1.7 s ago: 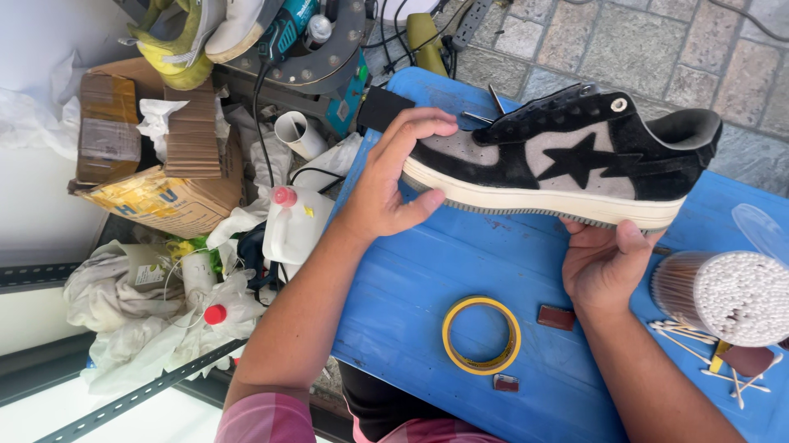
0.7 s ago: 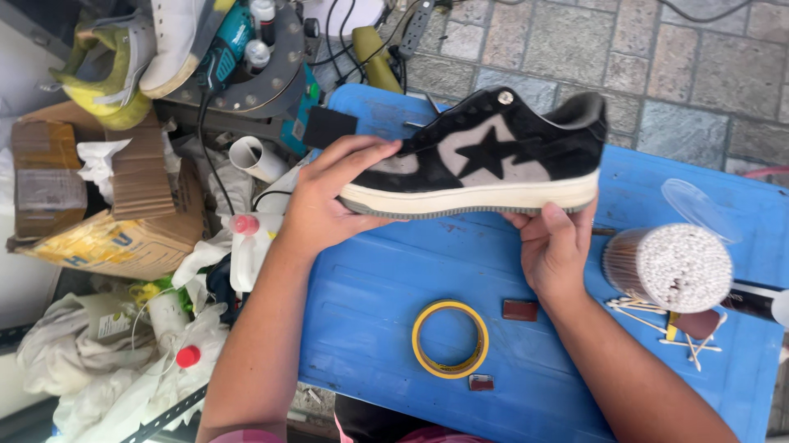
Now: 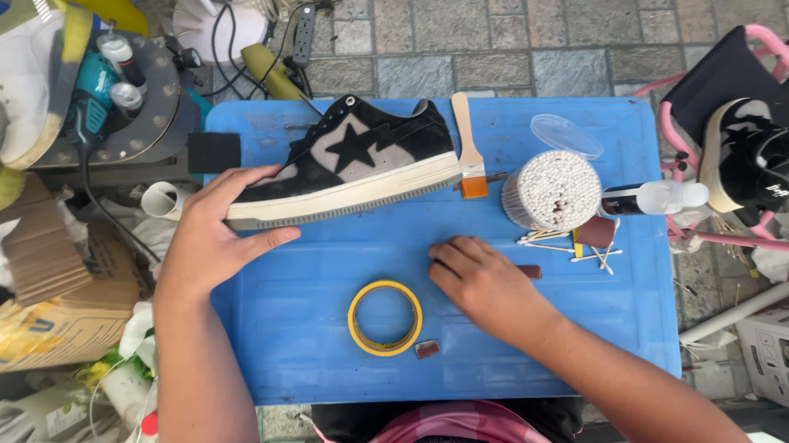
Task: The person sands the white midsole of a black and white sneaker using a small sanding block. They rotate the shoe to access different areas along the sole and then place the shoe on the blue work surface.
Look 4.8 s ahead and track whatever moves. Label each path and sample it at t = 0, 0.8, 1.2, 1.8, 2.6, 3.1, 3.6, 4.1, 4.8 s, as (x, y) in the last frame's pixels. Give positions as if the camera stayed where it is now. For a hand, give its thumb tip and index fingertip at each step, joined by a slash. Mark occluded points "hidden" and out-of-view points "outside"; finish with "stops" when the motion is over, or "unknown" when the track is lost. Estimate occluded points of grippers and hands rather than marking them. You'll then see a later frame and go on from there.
yellow masking tape roll: (385, 317) (385, 317) (419, 283) (446, 251) (427, 253) (420, 263) (433, 250) (418, 251) (444, 256)
small yellow craft knife: (577, 244) (577, 244) (577, 244) (577, 244) (577, 244) (571, 242) (574, 237) (576, 229) (479, 285)
left hand: (300, 235)/(279, 167) (373, 301)/(361, 268) (404, 270)/(394, 251) (436, 276)/(413, 219) (424, 290)/(425, 263) (425, 315)/(439, 262) (444, 282)/(416, 234) (408, 235)/(398, 254) (414, 220)/(423, 207)
right hand: (451, 290)/(438, 270) (499, 156)/(495, 124) (436, 292)/(437, 232) (461, 279)/(460, 251) (464, 275)/(464, 239) (551, 249)/(566, 234) (567, 242)/(577, 229) (598, 224)/(599, 235) (434, 275)/(476, 267)

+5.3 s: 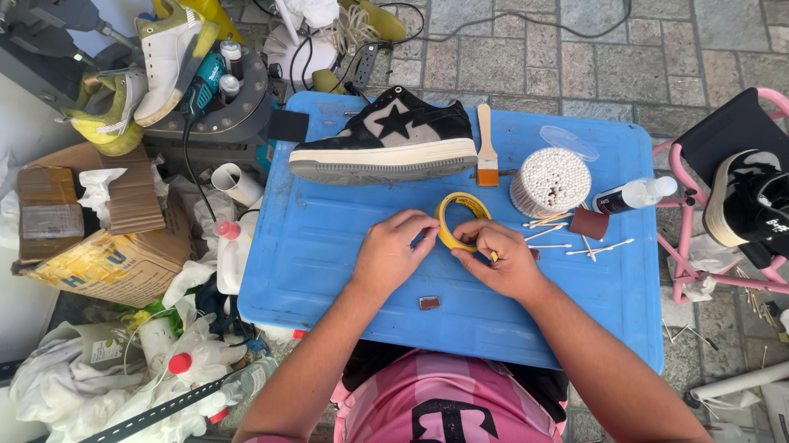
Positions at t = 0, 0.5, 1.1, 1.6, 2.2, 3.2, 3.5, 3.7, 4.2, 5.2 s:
yellow masking tape roll: (465, 223) (456, 223) (456, 222) (457, 212) (459, 218) (459, 215) (458, 216) (457, 215) (449, 213) (449, 213)
small yellow craft knife: (491, 253) (482, 254) (478, 258) (476, 249) hidden hidden hidden hidden (456, 260) hidden
clear spray bottle with black label: (634, 196) (634, 196) (634, 196) (634, 196) (634, 196) (634, 196) (634, 196) (634, 196) (634, 196) (643, 151)
left hand: (436, 232)/(434, 223) (434, 248)/(427, 241) (438, 246)/(427, 234) (438, 251)/(427, 251) (439, 255)/(427, 256) (436, 257)/(423, 258) (435, 255)/(422, 258) (434, 259)/(421, 262) (409, 255)/(396, 253) (578, 137)/(522, 99)
right hand: (448, 250)/(488, 250) (449, 255)/(481, 252) (448, 257)/(480, 254) (449, 248)/(470, 239) (462, 258)/(474, 255) (455, 257)/(466, 255) (452, 258)/(464, 257) (452, 258)/(465, 258) (463, 270)/(474, 268) (585, 147)/(628, 131)

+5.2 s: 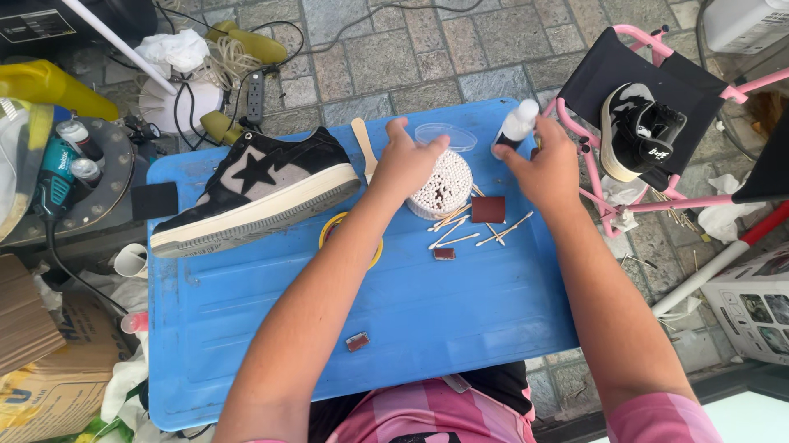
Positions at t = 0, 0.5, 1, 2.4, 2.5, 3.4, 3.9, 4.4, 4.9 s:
black and grey star sneaker with white midsole: (259, 191) (259, 191) (259, 191) (259, 191) (259, 191) (269, 199) (306, 215) stops
clear round tub of cotton swabs: (440, 185) (440, 185) (446, 144) (452, 114) stops
clear round plastic lid: (445, 137) (442, 167) (448, 138) (455, 106) stops
curled red-brown sandpaper piece: (488, 209) (488, 209) (503, 192) (455, 222) stops
left hand: (463, 123)/(402, 98) (406, 181)/(443, 148) (454, 164)/(472, 128) (405, 352)/(397, 334) (388, 346)/(380, 334) (213, 222)/(167, 203) (214, 241)/(200, 221) (244, 245)/(220, 230) (288, 248)/(240, 231)
right hand: (471, 133)/(504, 106) (496, 180)/(519, 155) (496, 200)/(502, 177) (452, 224)/(452, 210) (435, 231)/(431, 213) (333, 200)/(354, 152) (413, 173)/(403, 164) (409, 169)/(391, 172) (393, 182)/(381, 159)

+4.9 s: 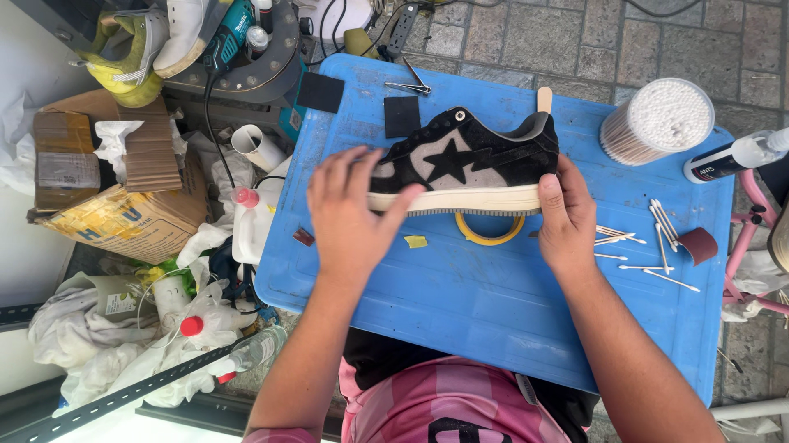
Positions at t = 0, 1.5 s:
black and grey star sneaker with white midsole: (449, 166) (426, 149)
left hand: (414, 188)/(376, 153) (489, 253)/(485, 227)
right hand: (546, 167)/(537, 139) (503, 262)/(508, 246)

